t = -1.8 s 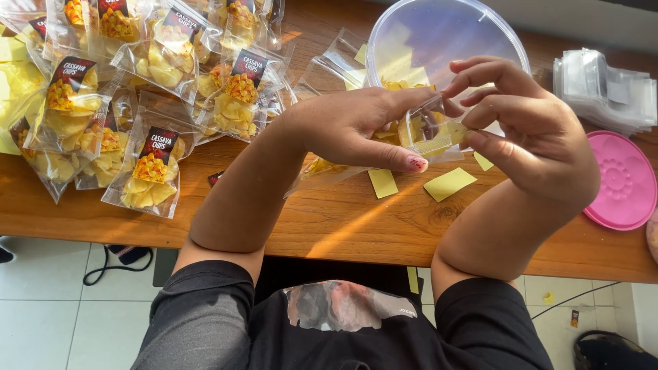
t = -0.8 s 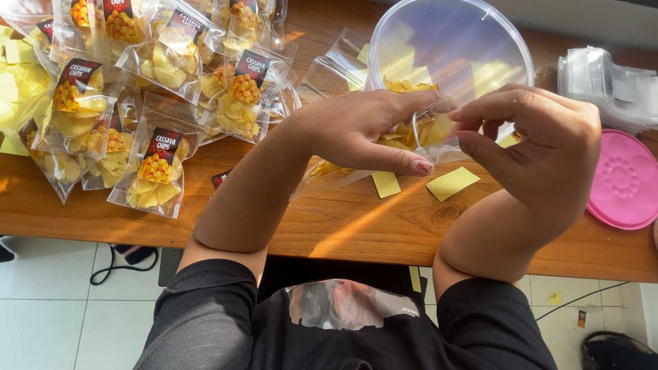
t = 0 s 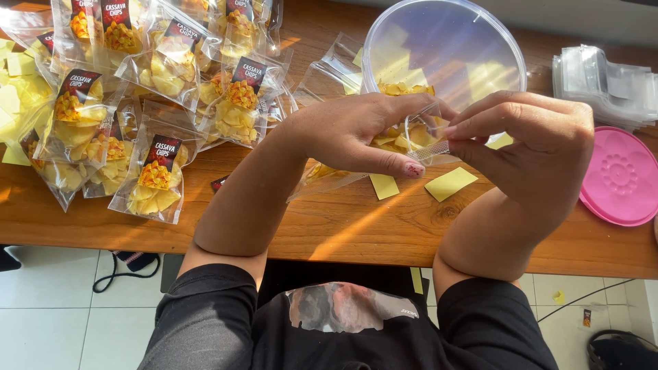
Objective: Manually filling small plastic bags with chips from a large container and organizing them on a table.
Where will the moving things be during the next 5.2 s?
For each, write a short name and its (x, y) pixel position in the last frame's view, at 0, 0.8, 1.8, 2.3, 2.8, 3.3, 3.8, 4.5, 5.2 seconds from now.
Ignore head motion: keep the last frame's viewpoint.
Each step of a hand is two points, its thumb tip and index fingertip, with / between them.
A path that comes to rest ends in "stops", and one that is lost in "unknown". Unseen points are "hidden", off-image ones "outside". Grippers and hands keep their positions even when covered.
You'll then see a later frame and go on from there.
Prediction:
clear labeled bag of cassava chips: (387, 138) (381, 140) (390, 109) (421, 90) (413, 84) (403, 104) (409, 110) (408, 112) (406, 105)
left hand: (420, 172)/(457, 123) (420, 166)/(456, 121) (397, 66)/(439, 30) (429, 81)/(439, 1) (404, 41)/(439, 8) (422, 64)/(461, 51) (426, 67)/(462, 51) (426, 71)/(454, 71) (424, 55)/(461, 36)
right hand: (434, 138)/(453, 137) (445, 160)/(438, 144) (411, 111)/outside (444, 79)/outside (430, 89)/(501, 5) (428, 120)/(431, 95) (426, 126)/(430, 89) (421, 139)/(419, 109) (427, 121)/(427, 74)

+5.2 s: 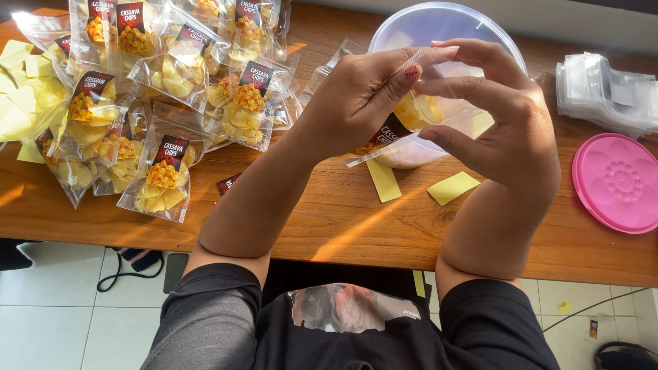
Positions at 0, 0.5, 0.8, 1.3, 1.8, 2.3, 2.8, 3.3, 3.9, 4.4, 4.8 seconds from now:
clear labeled bag of cassava chips: (401, 115) (396, 109) (403, 96) (400, 104) (400, 101) (399, 105) (401, 109) (405, 99) (399, 110) (395, 118) (384, 119)
left hand: (417, 69)/(453, 51) (410, 59)/(448, 43) (415, 74)/(444, 23) (416, 84)/(426, 52) (421, 74)/(429, 65) (415, 76)/(417, 75) (429, 83)/(429, 78) (417, 63)/(420, 65) (421, 78)/(426, 69) (419, 96)/(417, 85) (407, 81)/(395, 87)
right hand: (422, 131)/(422, 86) (465, 105)/(453, 60) (444, 98)/(451, 88) (441, 82)/(458, 90) (431, 82)/(443, 82) (427, 75)/(449, 87) (434, 90)/(443, 93) (432, 85)/(452, 96) (431, 101)/(459, 121) (428, 105)/(461, 128) (421, 94)/(448, 119)

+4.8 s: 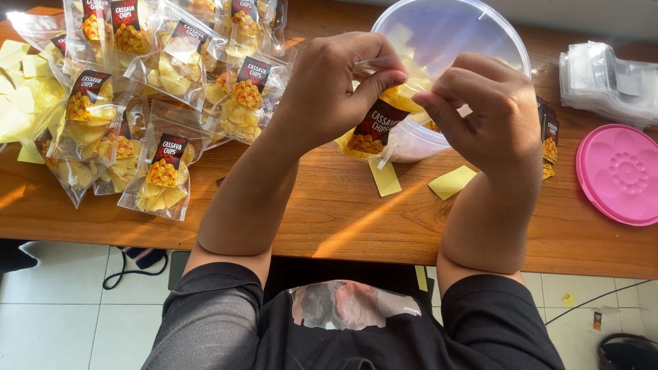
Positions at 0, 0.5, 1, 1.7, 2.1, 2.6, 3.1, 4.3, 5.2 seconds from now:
clear labeled bag of cassava chips: (380, 113) (370, 121) (383, 116) (384, 108) (383, 105) (378, 105) (388, 93) (382, 101) (357, 89)
left hand: (403, 74)/(391, 80) (396, 84)/(388, 87) (404, 86)/(401, 74) (389, 83)/(392, 86) (397, 90)/(389, 84) (405, 75)/(392, 80) (393, 74)/(384, 74) (402, 72)/(387, 81) (369, 123)/(337, 52)
right hand: (418, 87)/(446, 111) (402, 91)/(435, 113) (412, 91)/(425, 94) (408, 93)/(419, 93) (418, 81)/(427, 88) (412, 76)/(421, 87) (409, 79)/(421, 85) (401, 83)/(414, 85) (473, 64)/(489, 47)

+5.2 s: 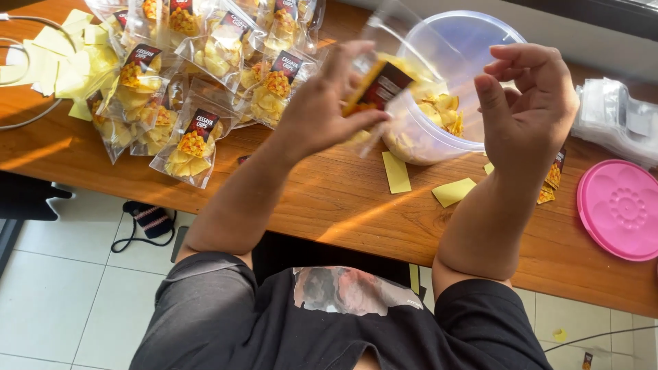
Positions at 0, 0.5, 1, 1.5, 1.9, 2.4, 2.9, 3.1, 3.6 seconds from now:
clear labeled bag of cassava chips: (378, 87) (268, 32) (270, 45) stops
large clear plastic chip container: (458, 87) (458, 87) (458, 87) (480, 61) (478, 55) (474, 55) (495, 80) (500, 85) (508, 97)
empty clear zip bag: hidden (363, 79) (363, 79) (363, 79) (363, 79) (363, 79) (363, 79) (363, 79) (352, 98)
left hand: (385, 115)/(365, 49) (285, 43)/(244, 0) (285, 70)/(267, 24) (264, 164)/(258, 137) (272, 154)/(268, 136) (266, 145)/(265, 133) (276, 160)/(277, 151) (321, 182)/(323, 169) (386, 138)/(378, 108)
right hand: (482, 72)/(499, 59) (470, 102)/(479, 111) (457, 132)/(464, 123) (462, 118)/(494, 101) (461, 113)/(491, 98) (460, 112)/(491, 100) (485, 115)/(510, 123) (489, 124)/(510, 122) (451, 148)/(440, 147)

